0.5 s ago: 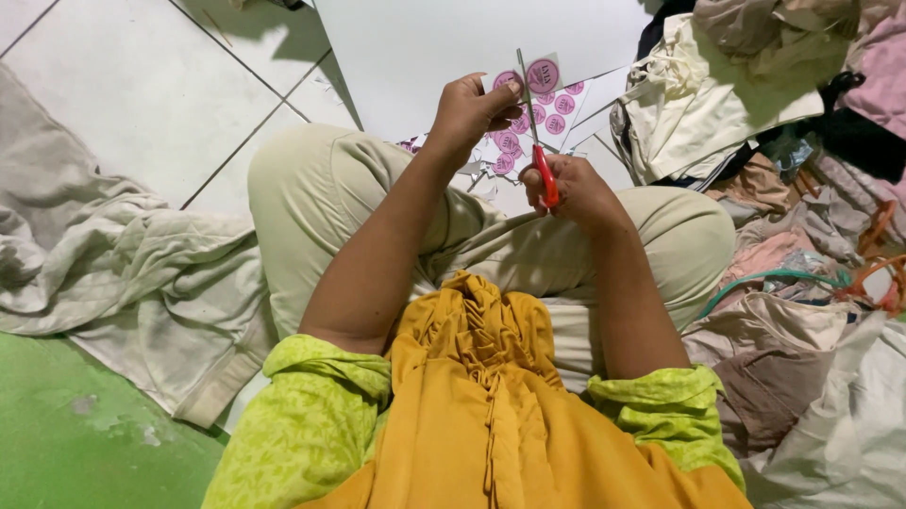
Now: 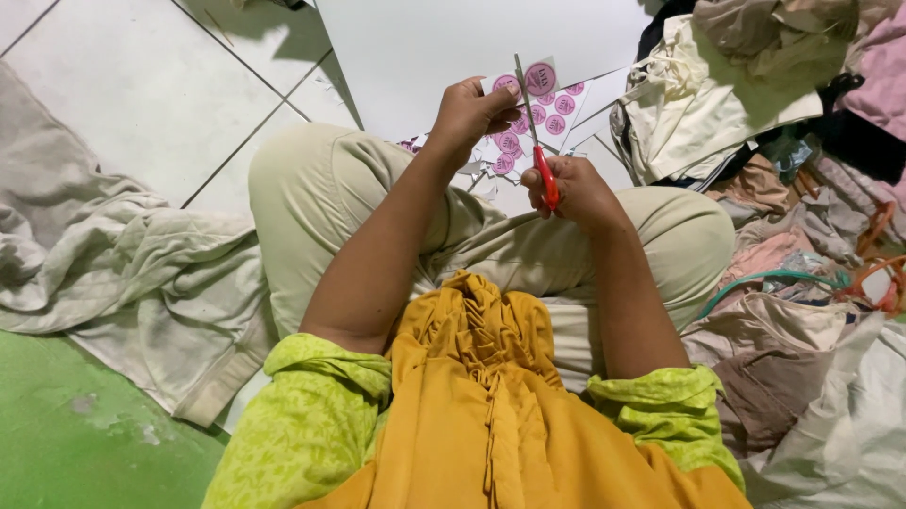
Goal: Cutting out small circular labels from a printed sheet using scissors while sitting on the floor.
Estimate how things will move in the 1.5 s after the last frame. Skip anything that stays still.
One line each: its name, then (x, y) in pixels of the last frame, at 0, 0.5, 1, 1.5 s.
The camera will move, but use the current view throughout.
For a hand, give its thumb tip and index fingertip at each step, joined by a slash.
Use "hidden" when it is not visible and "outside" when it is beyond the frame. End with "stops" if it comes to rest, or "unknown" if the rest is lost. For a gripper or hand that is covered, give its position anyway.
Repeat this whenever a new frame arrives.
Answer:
red-handled scissors: (537, 146) (564, 131) (552, 120) (522, 121)
round pink label: (507, 89) (481, 74) hidden hidden
round pink label: (539, 78) (508, 96) (508, 96) hidden
left hand: (513, 92)/(511, 98) (478, 80)/(487, 85) (463, 103)/(464, 76) (492, 104)/(498, 95)
right hand: (525, 170)/(527, 187) (537, 156)/(538, 165) (528, 156)/(539, 150) (518, 166)/(520, 147)

